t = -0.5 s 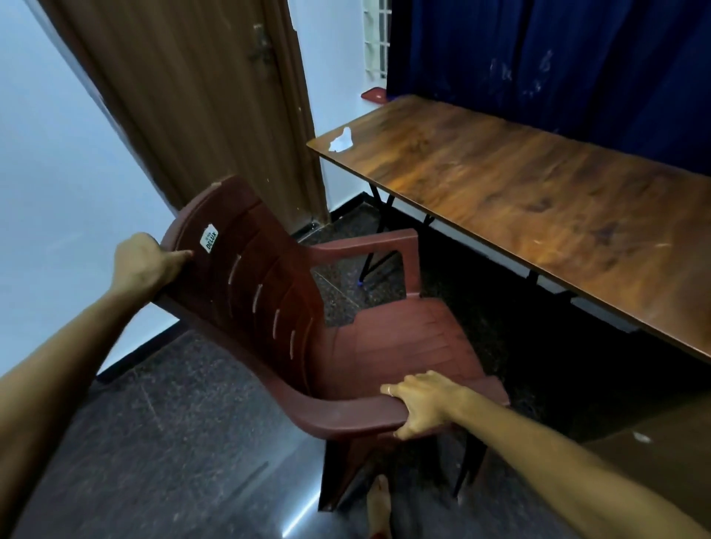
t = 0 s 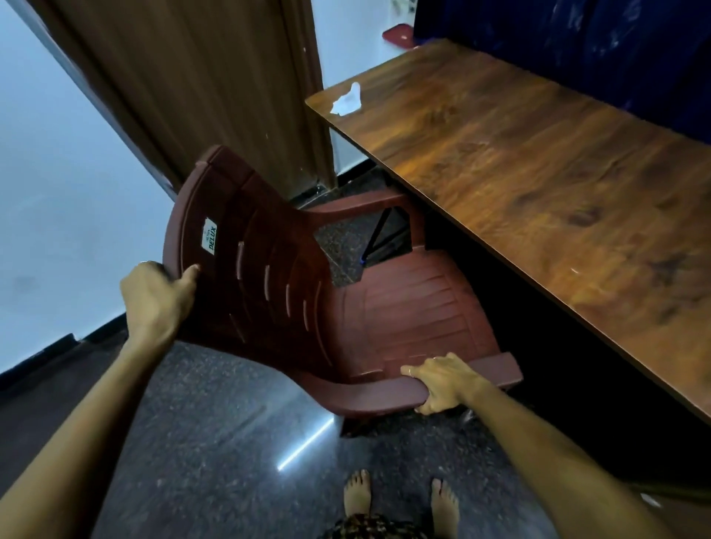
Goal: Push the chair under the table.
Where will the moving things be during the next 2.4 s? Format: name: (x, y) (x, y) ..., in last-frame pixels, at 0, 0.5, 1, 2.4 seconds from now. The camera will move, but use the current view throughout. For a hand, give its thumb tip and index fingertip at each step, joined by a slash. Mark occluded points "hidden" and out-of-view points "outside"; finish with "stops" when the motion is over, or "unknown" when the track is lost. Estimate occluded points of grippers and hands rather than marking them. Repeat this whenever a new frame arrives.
maroon plastic armchair: (339, 317) (391, 313) (416, 305) (422, 351)
left hand: (196, 264)/(175, 297) (253, 311)/(245, 341) (294, 312)/(287, 339) (339, 361)/(292, 349)
right hand: (418, 408)/(402, 367) (474, 401)/(449, 368) (499, 388)/(472, 359) (562, 413)/(543, 386)

